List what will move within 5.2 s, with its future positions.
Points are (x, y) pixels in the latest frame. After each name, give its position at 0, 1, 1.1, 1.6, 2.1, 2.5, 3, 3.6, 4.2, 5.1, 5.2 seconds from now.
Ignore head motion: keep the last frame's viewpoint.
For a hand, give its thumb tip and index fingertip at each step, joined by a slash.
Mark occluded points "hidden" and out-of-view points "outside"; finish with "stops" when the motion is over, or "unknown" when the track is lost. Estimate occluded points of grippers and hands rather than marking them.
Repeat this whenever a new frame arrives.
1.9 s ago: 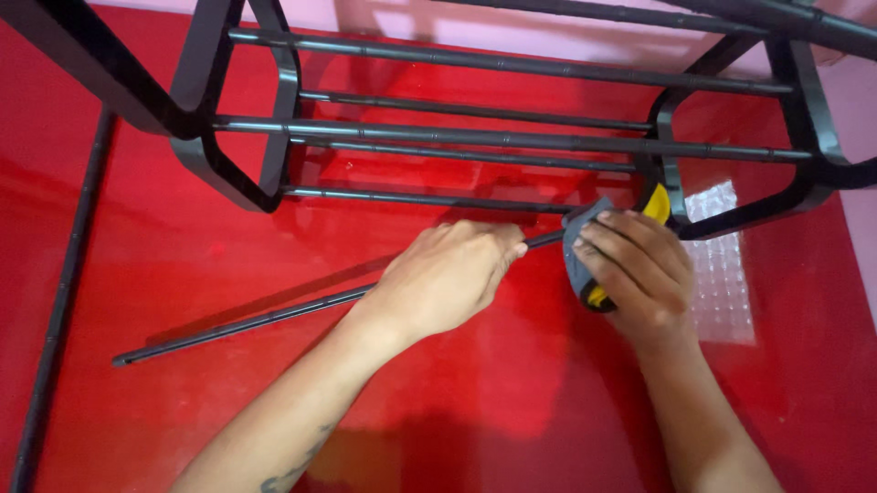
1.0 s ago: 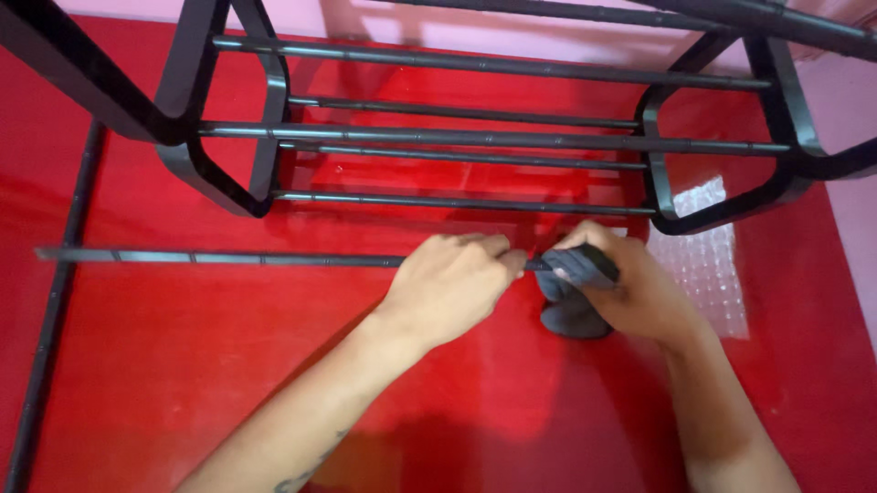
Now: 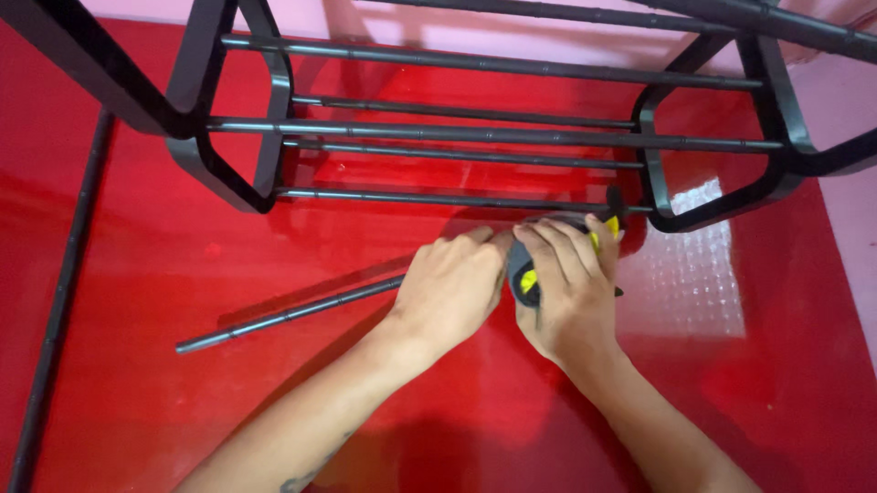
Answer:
thin black rod: (401, 282) (424, 287) (423, 289) (420, 294) (399, 297) (399, 287) (413, 290) (412, 291) (406, 290) (405, 284) (409, 282)
gray and yellow cloth: (548, 256) (550, 264) (573, 253) (589, 250) (583, 249) (585, 251) (589, 250) (576, 262) (599, 249) (592, 252) (615, 242)
left hand: (496, 263)/(502, 248) (507, 257)/(510, 225) (509, 256)/(510, 227) (510, 261)/(512, 226) (496, 271)/(512, 220) (495, 267)/(511, 221) (494, 269)/(514, 222) (499, 259)/(503, 250) (513, 253)/(496, 251) (507, 267)/(504, 242) (507, 267)/(505, 239)
right hand: (532, 272)/(527, 225) (560, 271)/(552, 229) (587, 255)/(586, 212) (599, 253)/(587, 207) (595, 250)/(583, 205) (599, 252)/(589, 207) (599, 254)/(589, 209) (566, 251)/(566, 226) (606, 245)/(594, 211) (605, 254)/(589, 214) (626, 240)/(614, 198)

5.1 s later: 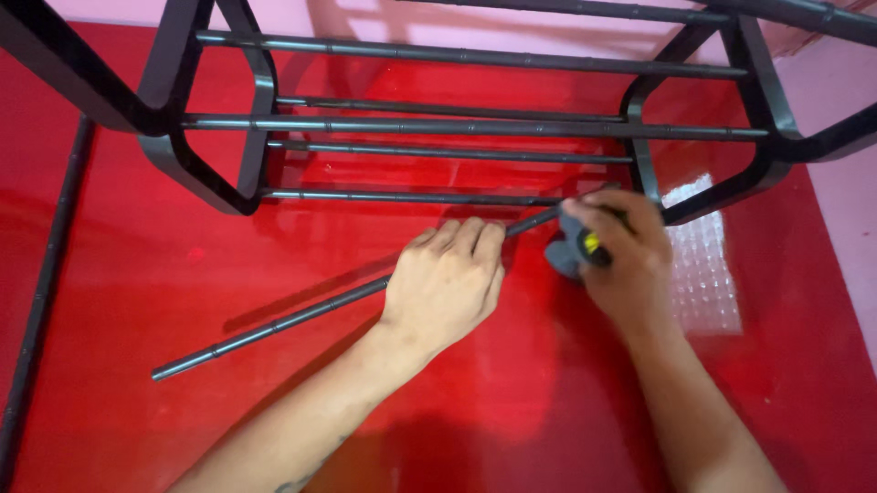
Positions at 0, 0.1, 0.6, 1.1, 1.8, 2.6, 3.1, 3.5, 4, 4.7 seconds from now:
gray and yellow cloth: (577, 241) (599, 230) (601, 226) (592, 226) (577, 239) (591, 231) (572, 239) (601, 224) (588, 226) (595, 221)
left hand: (491, 260)/(487, 234) (491, 260)/(488, 231) (489, 256)/(491, 227) (492, 249)/(491, 228) (492, 243)/(476, 243) (492, 247)/(478, 244) (487, 250)/(490, 229) (483, 253)/(492, 227) (481, 254)/(498, 217) (481, 243)/(481, 228)
right hand: (590, 243)/(571, 203) (610, 227)/(597, 186) (607, 218)/(600, 181) (602, 231)/(586, 184) (584, 237)/(569, 204) (605, 238)/(588, 190) (563, 243)/(565, 200) (614, 233)/(599, 182) (595, 229)/(578, 190) (599, 209)/(610, 181)

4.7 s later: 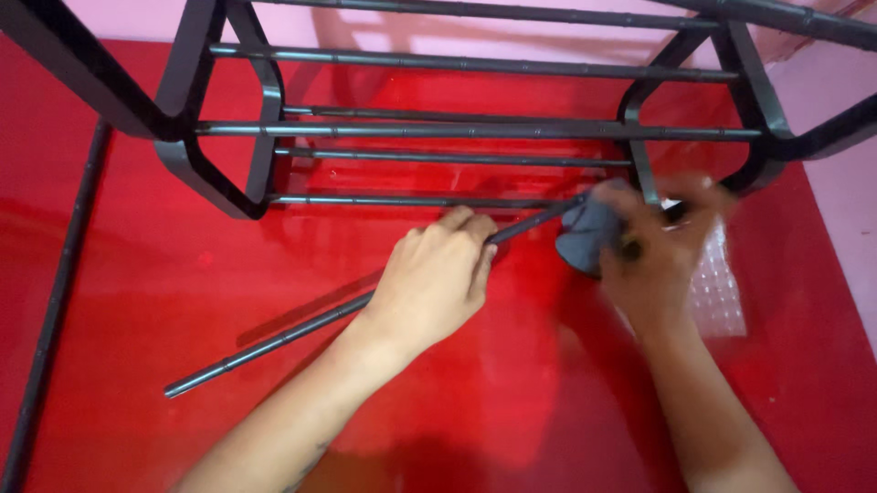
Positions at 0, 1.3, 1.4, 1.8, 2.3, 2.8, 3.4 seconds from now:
thin black rod: (403, 283) (523, 282) (526, 285) (496, 274) (487, 285) (459, 276) (375, 222)
gray and yellow cloth: (598, 229) (596, 202) (624, 195) (540, 232) (602, 200) (558, 196) (629, 200)
left hand: (488, 249)/(488, 235) (507, 302)/(551, 238) (502, 304)/(540, 239) (508, 282)/(505, 261) (503, 290)/(496, 277) (475, 276)/(471, 264) (395, 234)/(391, 229)
right hand: (601, 217)/(612, 190) (642, 191)/(667, 191) (687, 178)/(706, 180) (576, 224)/(561, 215) (668, 181)/(638, 165) (607, 175)/(595, 169) (655, 182)/(686, 165)

